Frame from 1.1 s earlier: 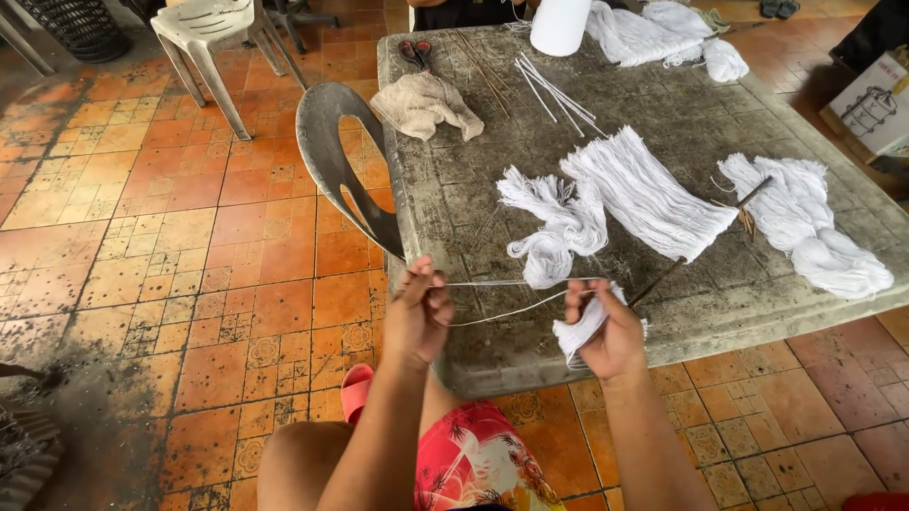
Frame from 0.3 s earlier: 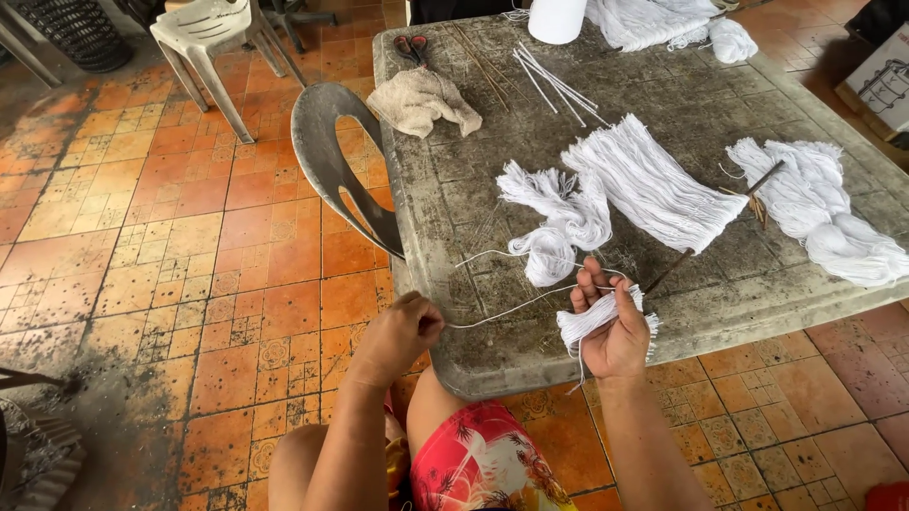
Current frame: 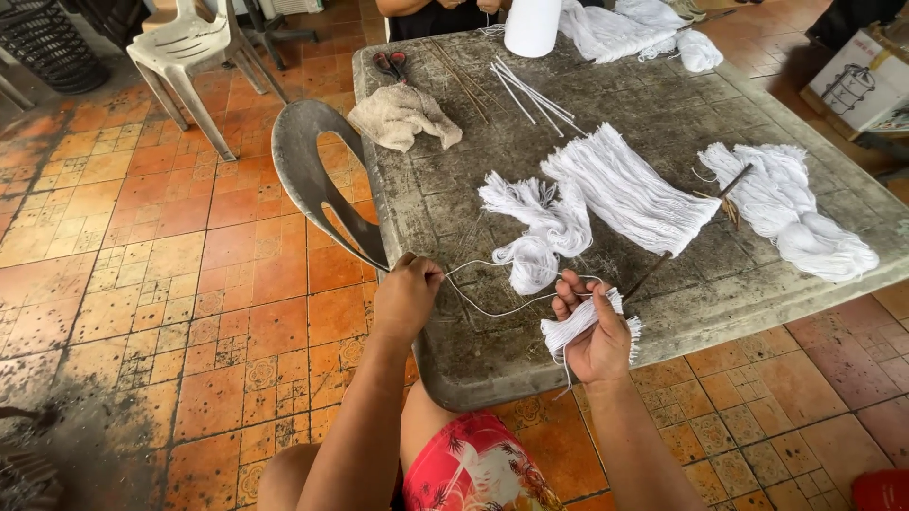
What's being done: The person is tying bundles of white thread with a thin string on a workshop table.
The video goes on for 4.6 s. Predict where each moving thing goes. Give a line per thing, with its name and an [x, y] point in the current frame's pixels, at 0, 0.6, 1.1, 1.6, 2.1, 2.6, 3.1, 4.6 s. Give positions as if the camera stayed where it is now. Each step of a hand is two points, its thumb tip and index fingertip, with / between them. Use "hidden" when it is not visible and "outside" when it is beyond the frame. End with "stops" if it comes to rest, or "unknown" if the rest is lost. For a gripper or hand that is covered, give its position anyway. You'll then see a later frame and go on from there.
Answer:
small bundle of white threads: [579, 322] [611, 332] [555, 362] [510, 418] [553, 358] [557, 355] [581, 393] [568, 277]
thin white string: [490, 314] [496, 300] [488, 352] [522, 388] [499, 359] [502, 355] [558, 352] hidden
left hand: [440, 279]/[435, 280] [374, 304]/[370, 308] [500, 360]/[505, 339] [512, 385]/[517, 380] [489, 366]/[489, 362] [492, 361]/[492, 361] [509, 354]/[511, 355] [511, 281]/[509, 284]
right hand: [600, 288]/[588, 287] [599, 302]/[597, 299] [506, 355]/[502, 342] [498, 369]/[492, 374] [507, 358]/[503, 355] [526, 350]/[522, 354] [619, 381]/[607, 300] [532, 283]/[534, 256]

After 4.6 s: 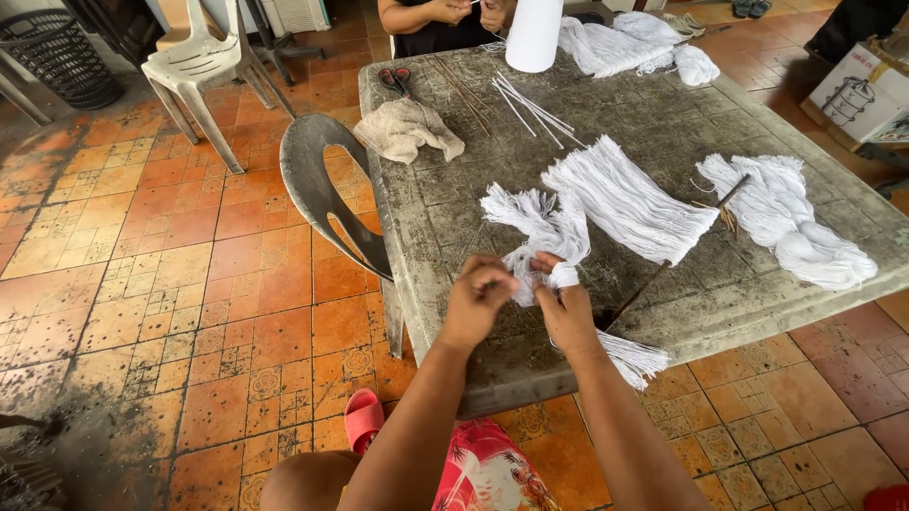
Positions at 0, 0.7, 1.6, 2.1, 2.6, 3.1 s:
small bundle of white threads: [567, 280] [555, 302] [580, 312] [578, 314] [574, 314] [629, 318]
thin white string: hidden [426, 286] [498, 298] [500, 297] [493, 294] [526, 285]
left hand: [512, 283]/[509, 286] [496, 287]/[494, 295] [407, 296]/[400, 288] [429, 304]/[426, 307] [424, 299]/[418, 301] [433, 304]/[409, 261]
right hand: [532, 285]/[534, 260] [514, 311]/[506, 291] [610, 263]/[603, 261] [604, 262]/[598, 261] [592, 263]/[589, 263] [633, 269]/[635, 269]

